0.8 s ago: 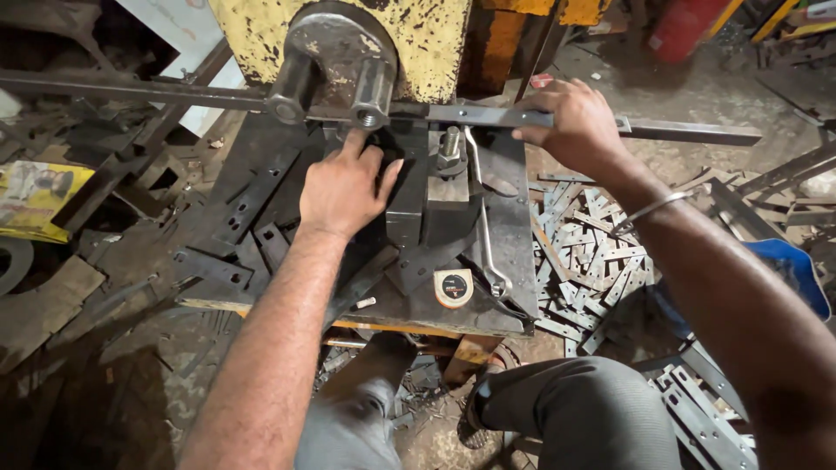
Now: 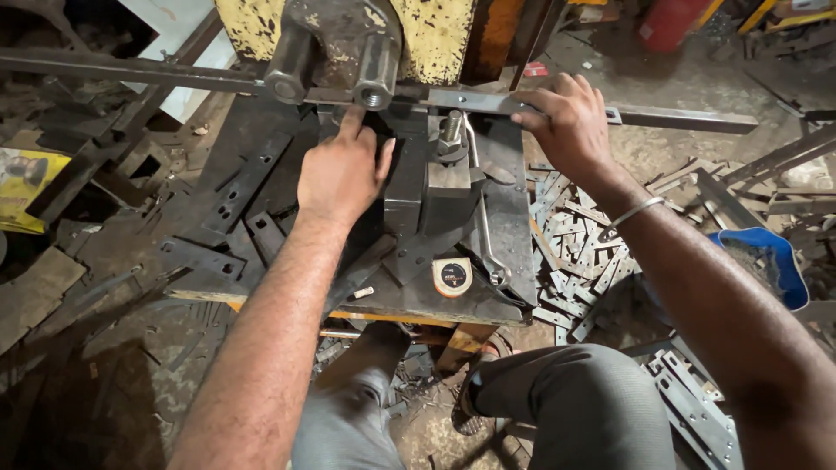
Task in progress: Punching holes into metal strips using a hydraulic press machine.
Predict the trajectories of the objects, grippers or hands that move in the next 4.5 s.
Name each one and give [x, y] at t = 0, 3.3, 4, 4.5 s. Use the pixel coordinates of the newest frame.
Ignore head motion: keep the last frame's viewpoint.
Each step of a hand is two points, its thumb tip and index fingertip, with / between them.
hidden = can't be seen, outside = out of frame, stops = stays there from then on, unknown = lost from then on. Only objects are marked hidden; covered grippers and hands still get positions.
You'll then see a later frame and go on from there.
flat gray metal strip with holes: [499, 104] [521, 146] [608, 216] [681, 416]
left hand: [393, 143]/[363, 147] [435, 186]/[449, 141] [348, 180]/[339, 169] [539, 347]/[537, 316]
right hand: [511, 121]/[518, 95] [564, 170]/[568, 131] [655, 237]/[664, 223] outside

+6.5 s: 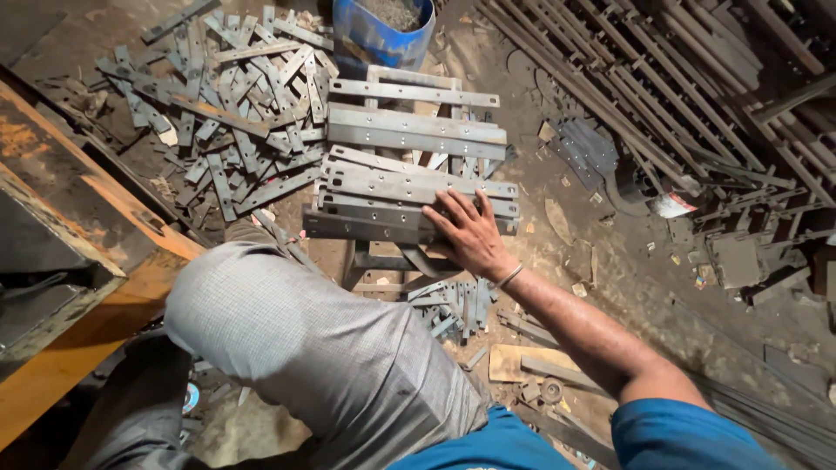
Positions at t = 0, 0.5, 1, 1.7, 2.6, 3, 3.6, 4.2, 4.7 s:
flat gray metal strip with holes: [415, 127] [415, 127] [424, 115] [124, 190] outside outside outside outside outside
right hand: [432, 250]/[425, 209] [439, 211]/[440, 177] [435, 135]/[434, 131] [182, 196]/[157, 178] outside outside outside outside outside

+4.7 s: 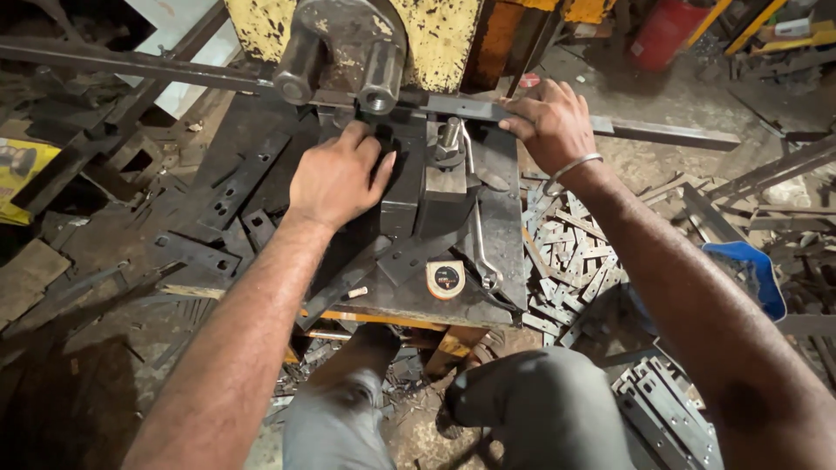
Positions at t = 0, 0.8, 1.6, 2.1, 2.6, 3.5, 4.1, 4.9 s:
flat gray metal strip with holes: [494, 111] [493, 112] [524, 127] [533, 155] [510, 124] [491, 115] [492, 117] [486, 120]
right hand: [502, 124]/[506, 106] [504, 124]/[508, 105] [554, 132]/[530, 117] [552, 190]/[556, 158] [532, 150]/[532, 121] [500, 133]/[510, 110] stops

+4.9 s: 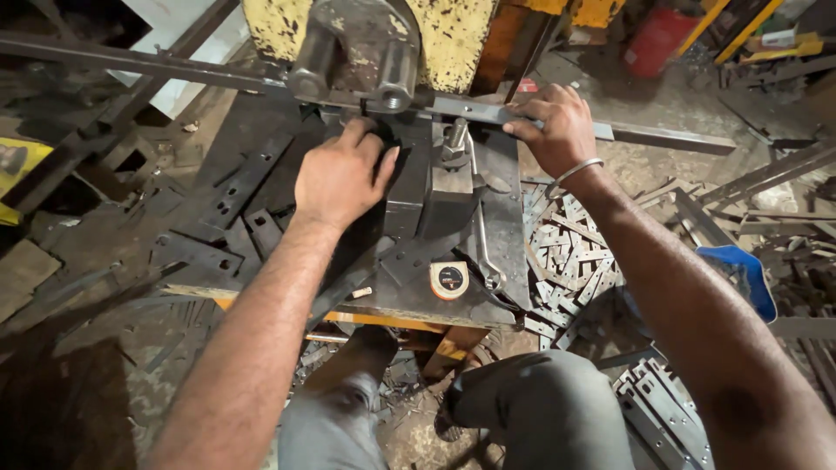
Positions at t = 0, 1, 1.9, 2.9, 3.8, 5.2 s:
flat gray metal strip with holes: [496, 115] [504, 113] [680, 257] [510, 186] [567, 136] [508, 116]
left hand: [396, 151]/[374, 148] [396, 149]/[374, 147] [420, 325]/[430, 323] [521, 208]/[520, 196] [399, 165]/[386, 162] [398, 158]/[373, 144]
right hand: [506, 128]/[515, 110] [524, 131]/[529, 101] [639, 272]/[638, 259] unknown

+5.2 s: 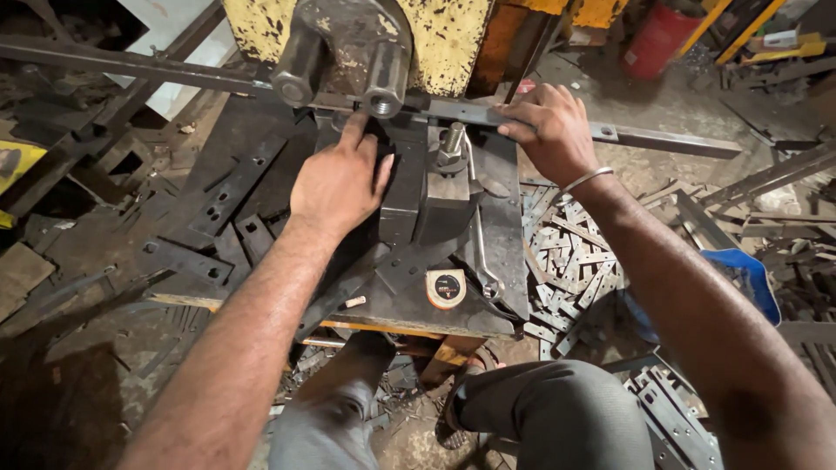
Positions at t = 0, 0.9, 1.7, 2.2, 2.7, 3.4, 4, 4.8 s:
flat gray metal strip with holes: [499, 117] [490, 115] [537, 145] [532, 161] [504, 123] [483, 120] stops
left hand: [391, 162]/[365, 148] [387, 159]/[366, 158] [386, 159]/[368, 154] [385, 160]/[367, 156] [388, 164]/[368, 156] [382, 164]/[357, 159] [390, 169]/[368, 164] [390, 165]/[365, 165]
right hand: [500, 131]/[501, 110] [496, 126]/[498, 107] [570, 160]/[563, 149] [552, 190]/[549, 162] [512, 139]/[514, 113] [494, 135]/[498, 111] stops

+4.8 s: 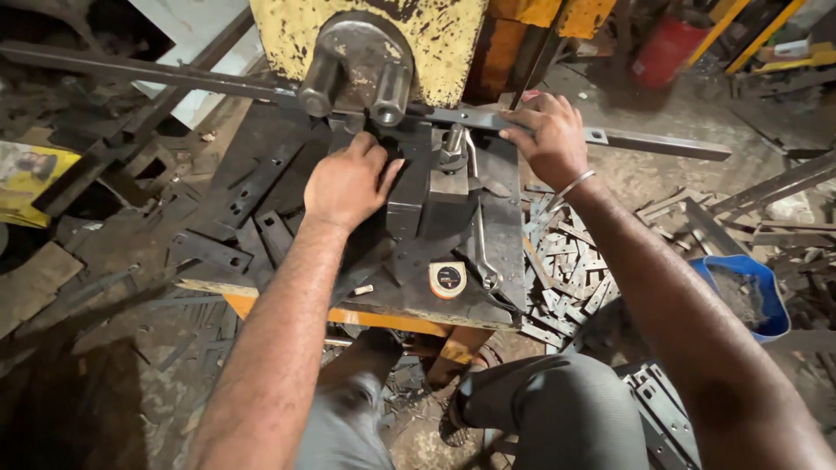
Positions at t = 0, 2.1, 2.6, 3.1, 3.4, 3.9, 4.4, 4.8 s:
flat gray metal strip with holes: [494, 121] [703, 444] [734, 460] [734, 460] [734, 460] hidden hidden hidden
flat gray metal strip with holes: hidden [765, 411] [765, 411] [745, 404] [762, 386] [556, 223] [542, 137] [503, 123]
right hand: [502, 135]/[505, 116] outside [724, 441]/[745, 424] [734, 421]/[753, 420] [750, 404]/[774, 391] [583, 241]/[590, 217] [552, 157]/[563, 140] [508, 135]/[518, 118]

